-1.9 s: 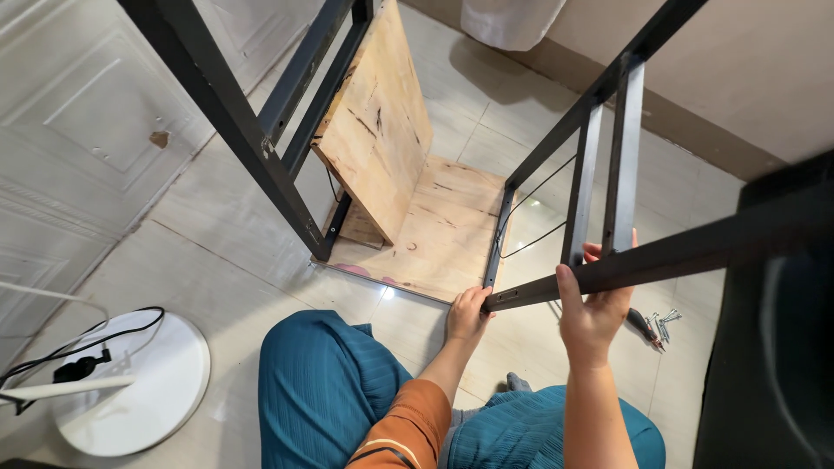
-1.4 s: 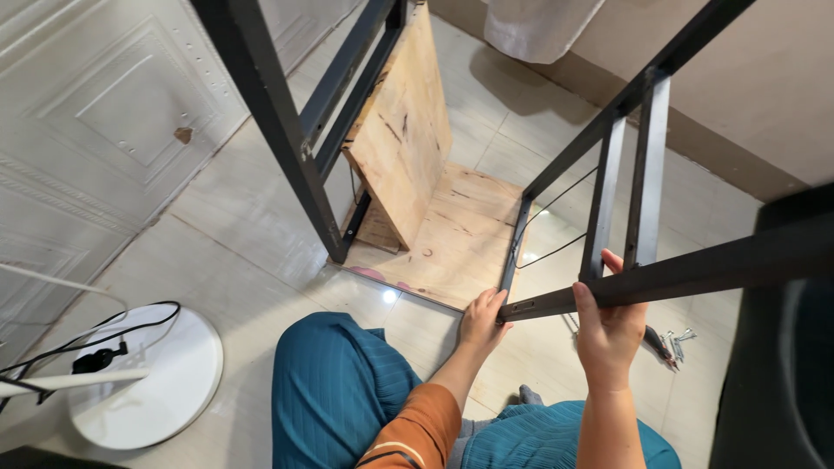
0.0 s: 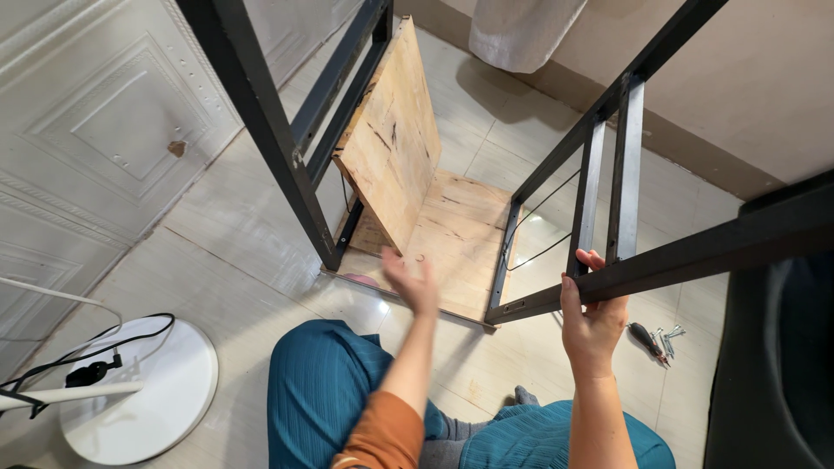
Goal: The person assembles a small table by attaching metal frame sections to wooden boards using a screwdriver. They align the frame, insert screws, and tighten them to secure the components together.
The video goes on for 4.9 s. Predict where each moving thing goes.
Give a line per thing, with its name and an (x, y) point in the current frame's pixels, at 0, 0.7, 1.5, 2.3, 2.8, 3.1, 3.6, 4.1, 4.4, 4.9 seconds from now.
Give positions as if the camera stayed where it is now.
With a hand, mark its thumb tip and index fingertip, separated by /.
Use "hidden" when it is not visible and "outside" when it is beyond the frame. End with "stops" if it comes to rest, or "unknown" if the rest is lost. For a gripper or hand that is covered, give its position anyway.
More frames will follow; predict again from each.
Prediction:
black metal leg frame: (588, 193) (586, 194) (594, 198) (636, 215) (610, 209) (600, 201) (585, 195) (530, 178) (500, 178) (500, 176)
knotty wooden shelf board: (394, 141) (459, 145) (483, 161) (481, 164) (460, 142) (425, 143) (403, 144) (423, 136) stops
left hand: (426, 259)/(384, 251) (454, 219)/(442, 192) (474, 225)/(475, 201) (479, 227)/(479, 200) (445, 215)/(439, 184) (412, 198)/(397, 178) (388, 206)/(354, 184) (488, 319)/(487, 294) (483, 317)/(481, 308) (493, 298)/(490, 302)
right hand: (567, 278)/(594, 258) (564, 280)/(588, 261) (574, 283)/(596, 266) (635, 304)/(667, 292) (597, 293)/(623, 280) (580, 287)/(602, 274) (547, 280)/(573, 259) (616, 287)/(623, 261) (596, 308)/(603, 305) (537, 283)/(535, 275)

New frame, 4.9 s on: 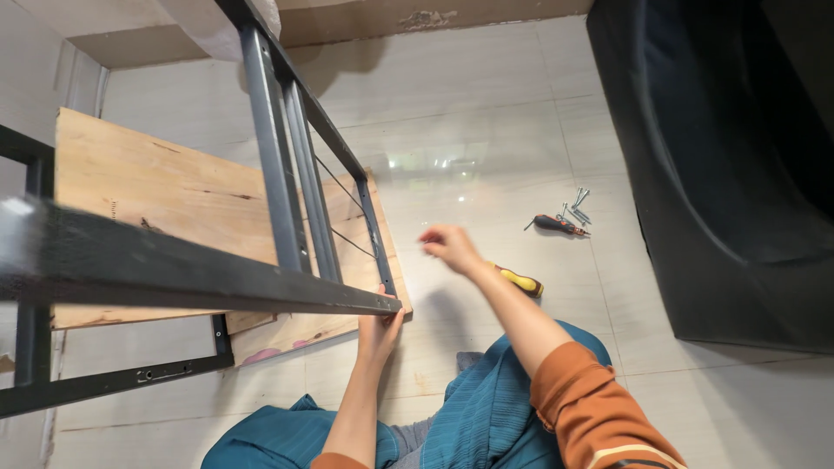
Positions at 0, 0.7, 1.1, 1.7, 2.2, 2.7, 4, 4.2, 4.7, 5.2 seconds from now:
black metal leg frame: (310, 182) (263, 157) (266, 154) (267, 155) (271, 156) (248, 184) (206, 224) (205, 225) (207, 225) (292, 189)
left hand: (389, 296)/(390, 301) (391, 307)/(387, 297) (391, 307)/(386, 296) (394, 307)/(393, 304) (394, 308)/(389, 303) (393, 314)/(386, 305) (390, 316)/(381, 311) (389, 316)/(379, 310) (389, 315)/(379, 311) (400, 306)/(389, 290)
right hand: (426, 248)/(421, 241) (377, 275)/(378, 272) (383, 282)/(382, 283) (385, 288)/(386, 288) (400, 276)/(379, 273) (406, 271)/(395, 259) (387, 299)/(382, 290) (388, 299)/(383, 290) (389, 300)/(386, 291) (398, 300)/(389, 280)

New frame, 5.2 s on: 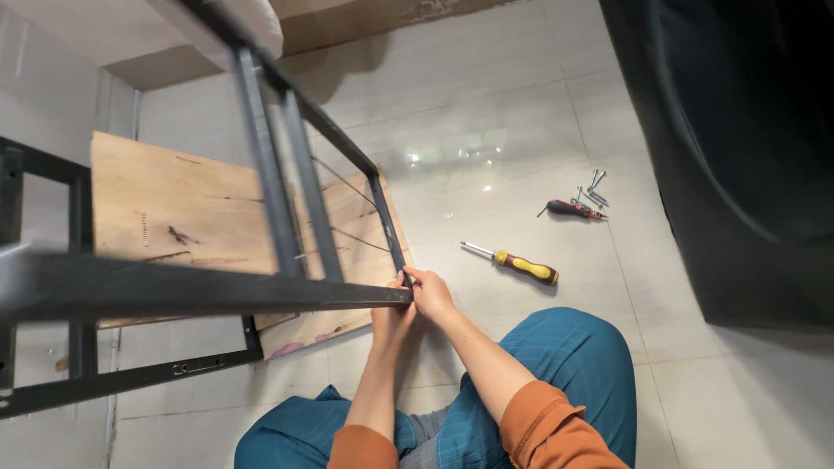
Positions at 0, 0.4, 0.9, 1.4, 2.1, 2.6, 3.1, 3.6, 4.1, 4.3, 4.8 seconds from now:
black metal leg frame: (306, 182) (330, 168) (341, 161) (346, 168) (320, 175) (321, 174) (317, 172) (314, 173) stops
yellow-handled screwdriver: (513, 262) (513, 262) (513, 262) (481, 236) (394, 253) (397, 255) (397, 252) (406, 246) (396, 253) (398, 233) hidden
left hand: (415, 292)/(404, 277) (416, 293)/(402, 270) (418, 297)/(402, 276) (420, 297)/(409, 296) (416, 299)/(396, 272) (418, 298)/(402, 272) (416, 299)/(399, 273) (417, 300)/(398, 268) (417, 298)/(408, 287) (417, 297)/(402, 270) (399, 289)/(398, 283)
right hand: (415, 287)/(405, 268) (413, 284)/(402, 265) (434, 277)/(427, 257) (495, 244)/(493, 233) (394, 253)/(385, 240) (393, 253)/(387, 240) (397, 250)/(390, 235) (405, 232)/(407, 218) (386, 252)/(385, 235) (387, 237)/(404, 219) (382, 256)/(383, 237)

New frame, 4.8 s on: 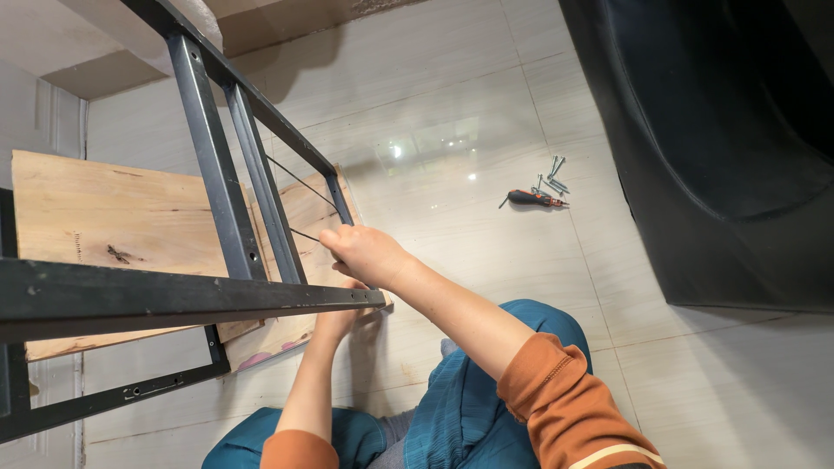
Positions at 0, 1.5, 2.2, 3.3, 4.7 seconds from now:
black metal leg frame: (262, 182) (283, 175) (272, 169) (220, 226) (234, 222)
black metal leg frame: (10, 349) (10, 349) outside outside outside
wooden tabletop with pink marks: (313, 263) (313, 263) (307, 269) (217, 307) (161, 344)
yellow-handled screwdriver: hidden hidden hidden (239, 324) (237, 344)
left hand: (366, 294)/(365, 287) (343, 288)/(336, 281) (139, 365)/(91, 395) (233, 341)/(236, 327) (254, 333)/(236, 332)
right hand: (338, 263)/(337, 245) (344, 278)/(326, 280) (328, 289)/(303, 288) (238, 331)/(235, 320) (231, 353)/(221, 341)

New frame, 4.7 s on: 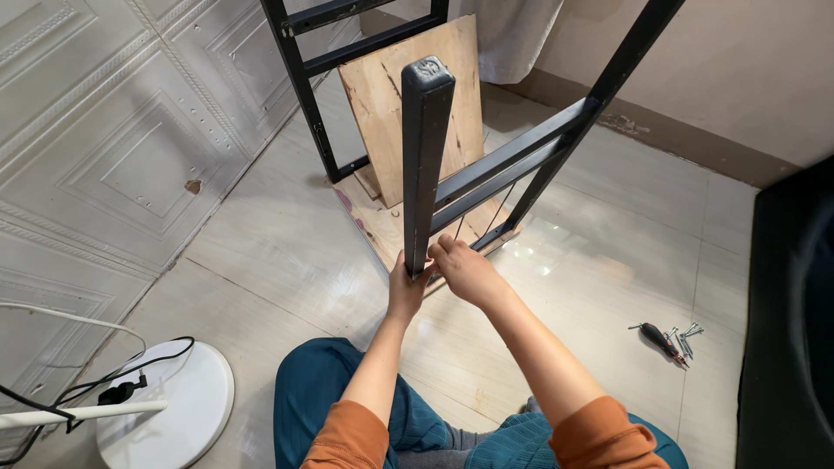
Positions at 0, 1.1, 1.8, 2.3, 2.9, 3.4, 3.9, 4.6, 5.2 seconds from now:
left hand: (434, 266)/(424, 255) (430, 259)/(416, 243) (430, 260)/(416, 245) (430, 260)/(417, 246) (429, 260)/(417, 246) (430, 262)/(415, 248) (431, 260)/(415, 247) (431, 260)/(420, 240) (431, 253)/(417, 233)
right hand: (434, 267)/(431, 254) (434, 255)/(453, 244) (444, 263)/(442, 245) (442, 263)/(437, 240) (443, 265)/(439, 241) (433, 256)/(451, 244) (439, 253)/(459, 248) (446, 262)/(441, 241) (441, 254)/(454, 239)

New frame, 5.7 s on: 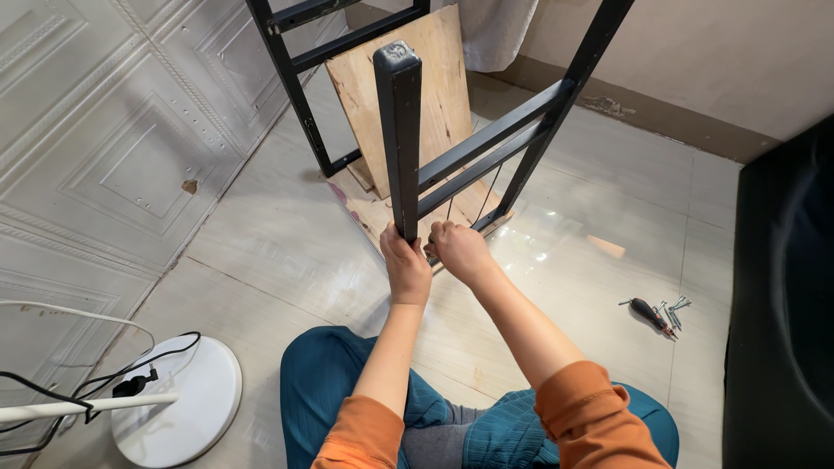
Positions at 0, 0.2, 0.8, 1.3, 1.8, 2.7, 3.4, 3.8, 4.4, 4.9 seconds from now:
black metal leg frame: (478, 168) (478, 171) (482, 171) (486, 173) (478, 174) (451, 194) (464, 225) (464, 230) (450, 218) (448, 229)
black metal leg frame: (356, 38) (356, 38) (356, 38) (356, 38) (368, 42) (342, 35) (427, 40) (474, 45) stops
wooden tabletop with pink marks: (384, 215) (384, 215) (384, 215) (384, 215) (450, 222) (429, 221) (445, 250) (457, 253) (451, 242) (450, 252)
yellow-handled screwdriver: (431, 248) (433, 246) (440, 240) (442, 242) (554, 291) (554, 268) stops
left hand: (417, 241)/(397, 218) (420, 242)/(402, 220) (423, 241)/(409, 221) (424, 242)/(409, 221) (422, 240)/(404, 223) (418, 269)/(401, 268) (404, 278)/(393, 271) (401, 270)/(394, 262) (395, 268)/(387, 258) (394, 269)/(388, 260)
right hand: (431, 244)/(442, 239) (427, 246)/(438, 235) (430, 244)/(439, 229) (429, 233)/(439, 220) (553, 277)/(548, 282) (504, 201)/(514, 197) (515, 256)/(529, 252) (518, 282)/(533, 281) (513, 275)/(523, 274) (513, 278)/(521, 279)

